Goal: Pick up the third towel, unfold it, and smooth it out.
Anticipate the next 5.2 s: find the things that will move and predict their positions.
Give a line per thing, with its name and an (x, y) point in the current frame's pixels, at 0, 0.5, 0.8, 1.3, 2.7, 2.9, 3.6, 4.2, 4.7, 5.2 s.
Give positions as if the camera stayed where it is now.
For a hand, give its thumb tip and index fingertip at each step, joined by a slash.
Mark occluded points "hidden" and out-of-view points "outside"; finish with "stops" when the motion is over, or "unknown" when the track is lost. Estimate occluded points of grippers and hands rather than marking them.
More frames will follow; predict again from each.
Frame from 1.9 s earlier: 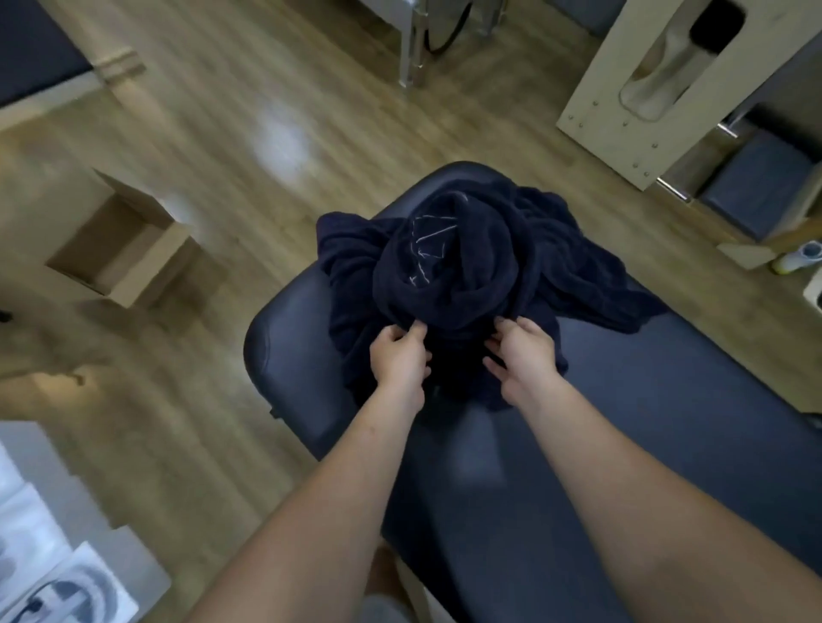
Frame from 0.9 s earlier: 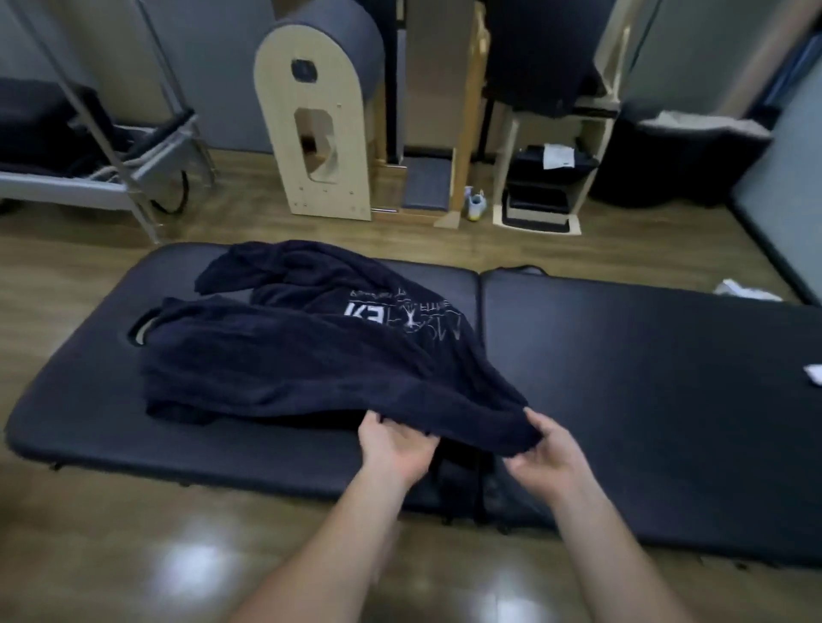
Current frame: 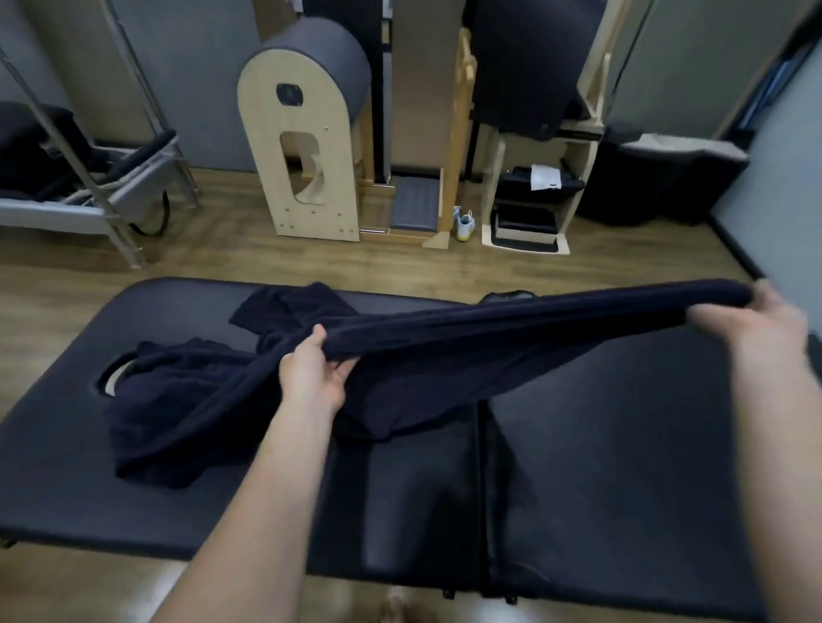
navy towel with white logo: (360, 372) (428, 389) (451, 402) (429, 394) (414, 392) (406, 398) (410, 410) (408, 380) (441, 398) (441, 392)
left hand: (329, 326)/(333, 327) (239, 350)/(256, 354) (544, 437)/(555, 464) (363, 422)/(362, 401) (302, 423)/(312, 420) (274, 458)/(278, 450) (352, 483)/(360, 452) (483, 402)/(486, 399) (620, 372)/(613, 327) (605, 335)/(614, 327)

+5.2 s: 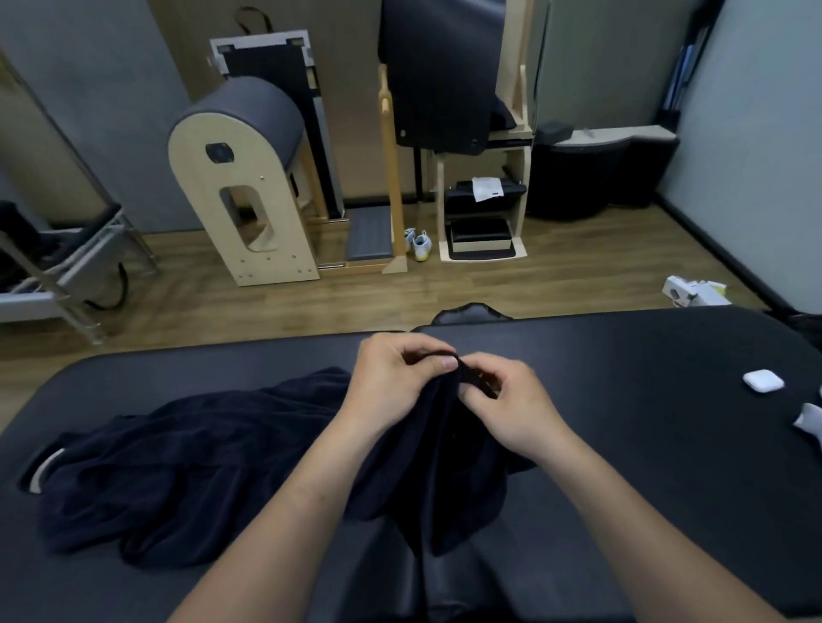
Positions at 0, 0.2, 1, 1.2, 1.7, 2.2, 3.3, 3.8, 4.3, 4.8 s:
navy towel with white logo: (289, 450) (359, 431) (409, 320) (447, 198) (472, 325) (321, 454) (347, 445) (369, 458) (321, 452) (314, 454)
left hand: (452, 361)/(456, 351) (411, 278)/(417, 273) (266, 96)/(270, 105) outside (456, 39)/(431, 26) (517, 500)/(507, 477) (467, 473)/(481, 452) (478, 388)/(471, 384) (482, 417)/(474, 405) (405, 437)/(426, 423)
right hand: (459, 385)/(443, 375) (490, 374)/(483, 363) (712, 178)/(685, 164) (791, 12)/outside (650, 136)/(657, 82) (509, 490)/(497, 475) (676, 351)/(665, 380) (721, 328)/(705, 321) (521, 402)/(502, 400) (600, 408)/(574, 394)

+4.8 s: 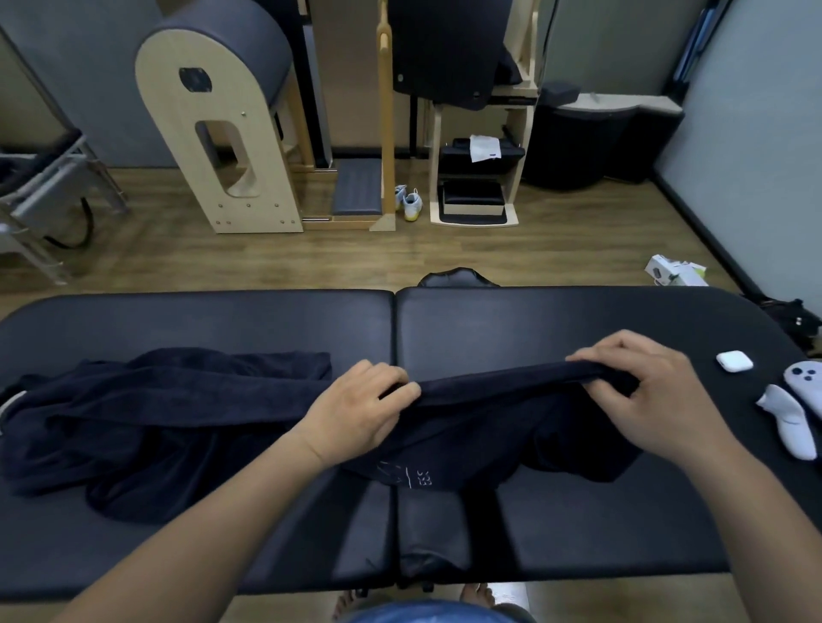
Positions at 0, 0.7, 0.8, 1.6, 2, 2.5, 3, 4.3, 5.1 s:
navy towel with white logo: (295, 411) (307, 419) (305, 412) (403, 225) (334, 391) (331, 423) (416, 439) hidden hidden
left hand: (391, 398)/(412, 386) (426, 407)/(433, 403) (425, 407)/(428, 409) (428, 135)/(441, 123) (508, 354)/(523, 344) (472, 421)/(490, 415) (402, 422)/(395, 424) unknown
right hand: (591, 380)/(566, 364) (585, 391)/(557, 368) (580, 393)/(552, 369) (770, 118)/(754, 94) (506, 375)/(495, 321) (480, 446)/(478, 431) (587, 379)/(572, 376) unknown

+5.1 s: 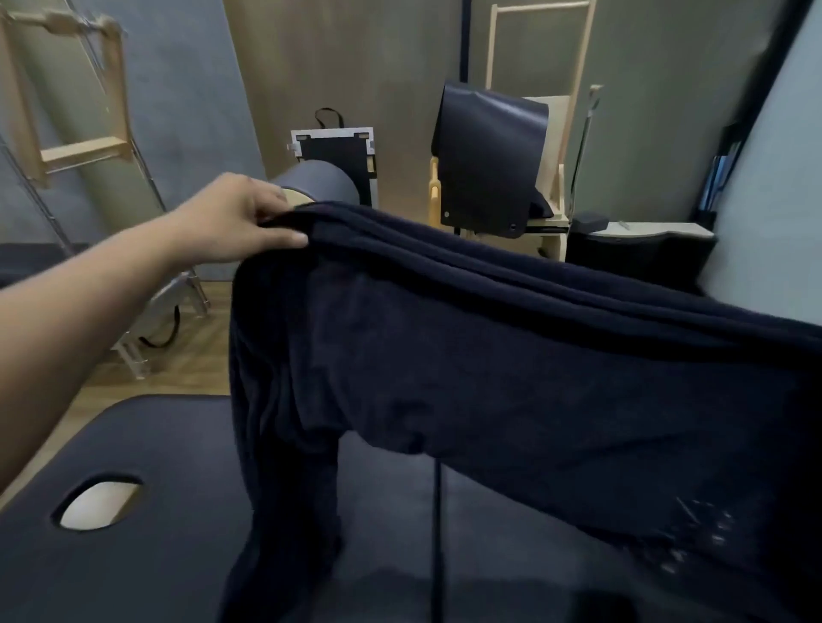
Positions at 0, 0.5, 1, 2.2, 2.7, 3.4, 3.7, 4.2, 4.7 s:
navy towel with white logo: hidden (481, 515) (484, 547) (545, 485) hidden hidden hidden (544, 561) (499, 555)

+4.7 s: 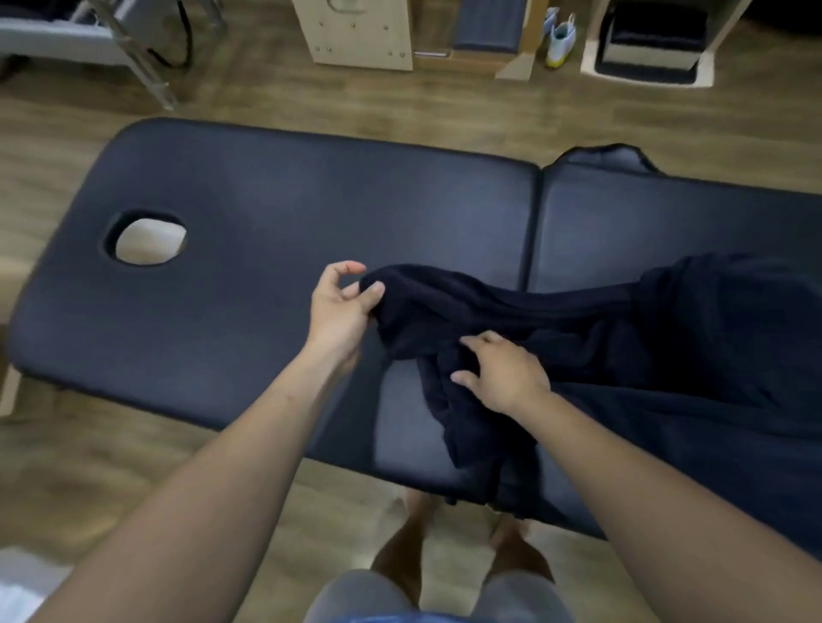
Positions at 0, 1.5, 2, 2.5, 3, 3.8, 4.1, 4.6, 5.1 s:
navy towel with white logo: (616, 366) (798, 517) (821, 507) (787, 549) (807, 545) (704, 414) (772, 438) outside outside
left hand: (378, 289)/(362, 272) (667, 456)/(669, 335) (595, 338)/(593, 312) (487, 244)/(531, 196) (694, 318)/(707, 282) (581, 223)/(594, 220) (654, 81)/(690, 52) outside outside
right hand: (453, 368)/(459, 335) (751, 311)/(704, 328) (559, 413)/(599, 347) (717, 424)/(704, 461) (689, 318)/(751, 319) outside outside outside unknown

